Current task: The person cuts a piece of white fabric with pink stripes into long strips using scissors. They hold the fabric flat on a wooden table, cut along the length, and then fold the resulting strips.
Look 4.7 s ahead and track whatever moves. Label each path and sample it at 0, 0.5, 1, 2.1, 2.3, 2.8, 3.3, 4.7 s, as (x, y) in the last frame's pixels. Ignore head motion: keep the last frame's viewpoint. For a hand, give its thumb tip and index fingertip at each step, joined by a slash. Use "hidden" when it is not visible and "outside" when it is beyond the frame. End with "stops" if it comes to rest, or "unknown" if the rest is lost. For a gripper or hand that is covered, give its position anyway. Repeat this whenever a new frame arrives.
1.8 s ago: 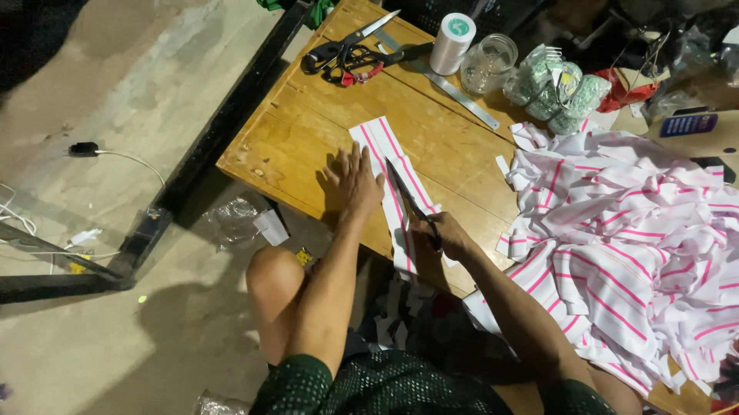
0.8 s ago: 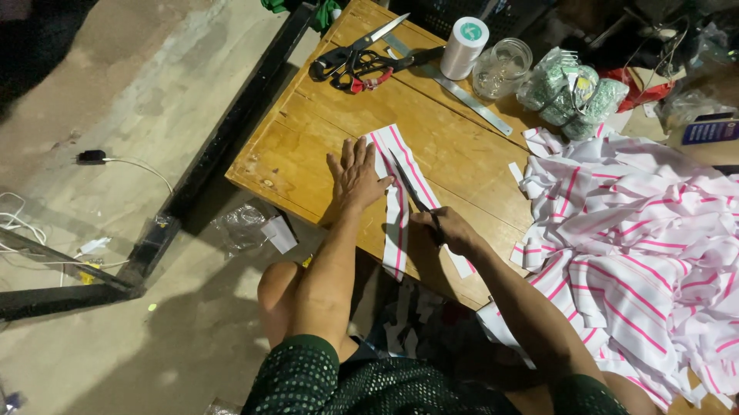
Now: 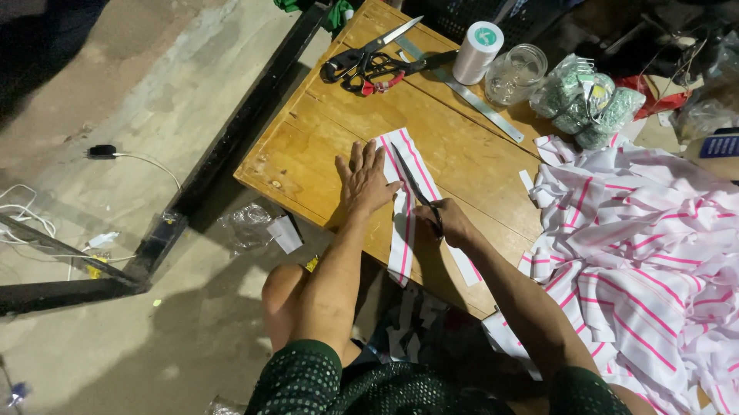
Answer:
black tailor's scissors: (420, 195) (416, 188) (412, 182) (492, 240) (507, 250) (532, 263) (532, 263) (518, 251)
narrow pink-striped white fabric strip: (410, 184) (409, 182) (408, 181) (422, 202) (447, 235) (533, 208) (519, 256) hidden
left hand: (401, 184)/(382, 150) (401, 184)/(382, 150) (400, 186)/(381, 151) (386, 197)/(390, 188) (453, 217)/(453, 214) (483, 186)/(485, 187) (527, 256)/(529, 251) (465, 279)/(479, 258)
right hand: (412, 210)/(423, 221) (409, 202)/(420, 214) (407, 196)/(419, 208) (487, 272)/(497, 267) (474, 268)/(495, 243) (563, 246)/(562, 228) (514, 264)/(525, 246) (510, 273)/(515, 249)

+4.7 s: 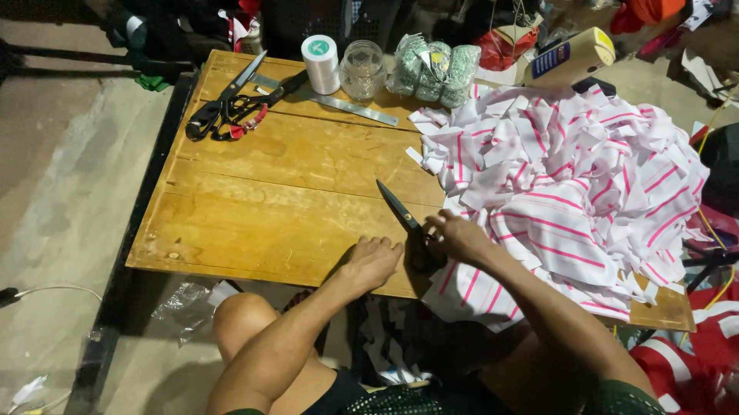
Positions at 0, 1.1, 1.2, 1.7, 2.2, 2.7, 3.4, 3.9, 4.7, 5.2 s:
black tailor's scissors: (410, 226) (428, 235) (428, 234) (432, 245) stops
large pink-striped white fabric piece: (552, 228) (552, 228) (552, 228) (552, 231) (539, 210) (538, 219) (539, 214) (505, 204) (450, 180) (395, 160)
left hand: (394, 270)/(399, 246) (379, 272)/(381, 249) (378, 273)/(380, 250) (375, 272)/(378, 249) (372, 269)/(375, 246) (378, 268)/(379, 246) (474, 242)/(473, 197) (437, 174)/(443, 177) (331, 141)/(352, 138) (171, 156)/(189, 128)
right hand: (432, 247)/(428, 224) (437, 261)/(439, 237) (436, 267)/(439, 241) (489, 235)/(499, 230) (555, 231)/(558, 234) (563, 221)/(567, 232) (488, 205)/(490, 205) (464, 256)/(464, 224) (469, 224)/(474, 223) (617, 158)/(612, 143)

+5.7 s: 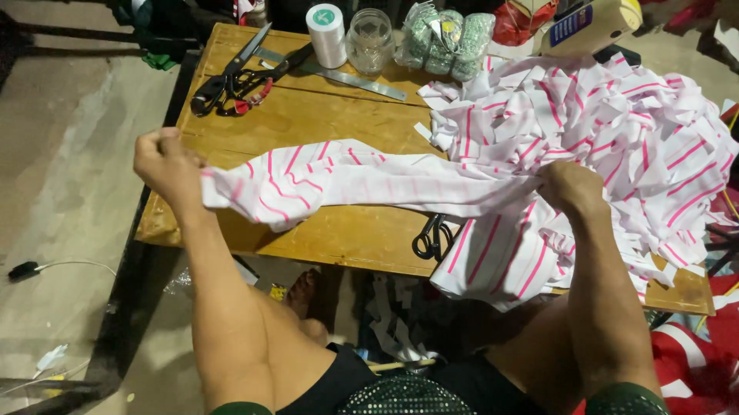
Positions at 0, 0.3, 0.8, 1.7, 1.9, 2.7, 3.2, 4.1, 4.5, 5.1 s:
large pink-striped white fabric piece: (364, 179) (358, 179) (370, 180) (363, 200) (361, 186) (396, 204) (375, 204) (400, 157) (271, 100) (281, 178)
left hand: (172, 141)/(179, 134) (336, 186)/(331, 177) (347, 166)/(353, 163) (373, 181)/(383, 193) (286, 139)/(300, 153) (345, 217)/(356, 181) (403, 252)/(432, 212) (257, 150)/(270, 139) (76, 84)/(72, 66) (323, 208)/(312, 181)
right hand: (551, 184)/(548, 188) (479, 184)/(478, 179) (418, 200)/(420, 169) (436, 176)/(428, 168) (443, 178)/(439, 156) (505, 172)/(484, 182) (472, 182)/(456, 196) (567, 133)/(568, 133) (410, 16)/(401, 31) (401, 209)/(391, 197)

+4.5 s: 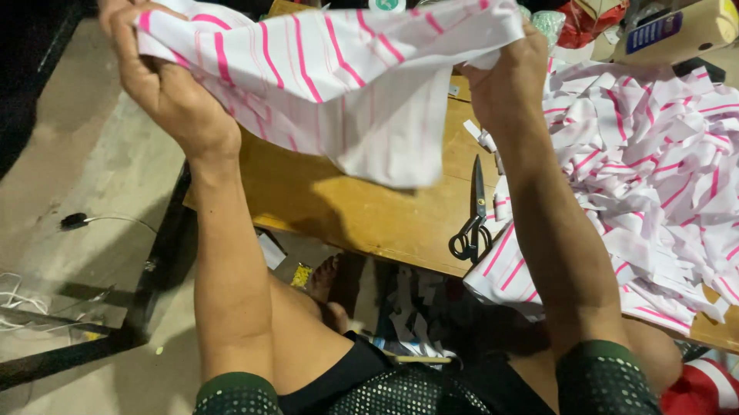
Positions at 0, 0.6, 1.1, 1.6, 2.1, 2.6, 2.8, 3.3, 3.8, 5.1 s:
black tailor's scissors: (476, 212) (476, 212) (476, 212) (484, 218) (478, 226) (504, 291) (498, 304) (472, 276) (464, 269) (445, 263)
large pink-striped white fabric piece: (335, 81) (323, 157) (311, 163) (313, 165) (309, 170) stops
left hand: (167, 46)/(167, 29) (364, 195)/(356, 166) (385, 201)/(367, 165) (427, 220)/(405, 180) (425, 237)/(405, 192) (428, 233)/(403, 190) (432, 230)/(404, 188) (435, 236)/(405, 192) (435, 237)/(406, 193) (440, 249)/(411, 200)
right hand: (496, 5)/(481, 21) (439, 205)/(430, 192) (402, 248)/(400, 230) (463, 241)/(479, 231) (470, 227)/(468, 233) (498, 307)/(503, 322) (497, 324)/(514, 340) (470, 300)/(479, 311) (464, 290)/(476, 302) (459, 278)/(472, 290)

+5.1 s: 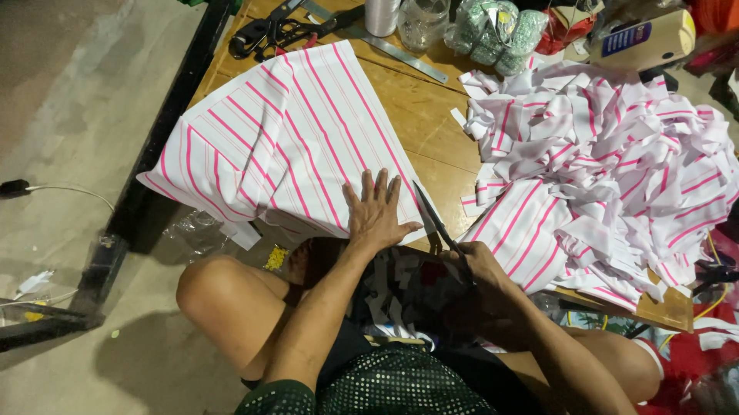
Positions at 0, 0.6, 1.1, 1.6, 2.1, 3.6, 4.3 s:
black tailor's scissors: (442, 229) (436, 222) (436, 220) (426, 206) (423, 201) (411, 178) (405, 165)
left hand: (424, 226)/(397, 178) (424, 231)/(399, 182) (422, 232)/(401, 182) (419, 232)/(401, 183) (408, 234)/(401, 185) (405, 237)/(400, 192) (410, 235)/(399, 196)
right hand: (440, 256)/(451, 269) (433, 243)/(443, 255) (435, 246)/(447, 260) (420, 226)/(432, 241) (417, 224)/(430, 237) (406, 196)/(418, 212) (397, 187)/(410, 203)

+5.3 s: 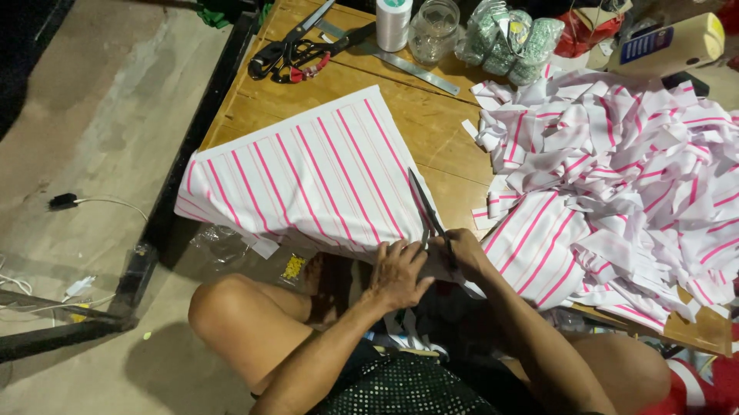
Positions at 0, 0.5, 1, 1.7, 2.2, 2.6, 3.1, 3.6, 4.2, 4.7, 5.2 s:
black tailor's scissors: (434, 219) (443, 224) (439, 210) (433, 202) (428, 194) (418, 179) (415, 174) (414, 176) (405, 169) (399, 160) (391, 152)
large pink-striped white fabric piece: (320, 187) (336, 196) stops
left hand: (432, 280)/(426, 255) (390, 184)/(365, 148) (393, 186)/(366, 148) (393, 187)/(366, 147) (392, 186)/(366, 146) (392, 186)/(365, 145) (391, 185)/(365, 144) (386, 177)/(362, 142) (368, 150)/(349, 121) stops
right hand: (429, 239)/(438, 253) (440, 245)/(454, 260) (435, 228)/(449, 240) (434, 218)/(448, 230) (426, 213)/(438, 222) (414, 200)/(426, 210) (407, 188)/(420, 200) (412, 195)/(423, 204) (403, 185)/(415, 196) (393, 180)/(409, 190) (387, 169)/(403, 181)

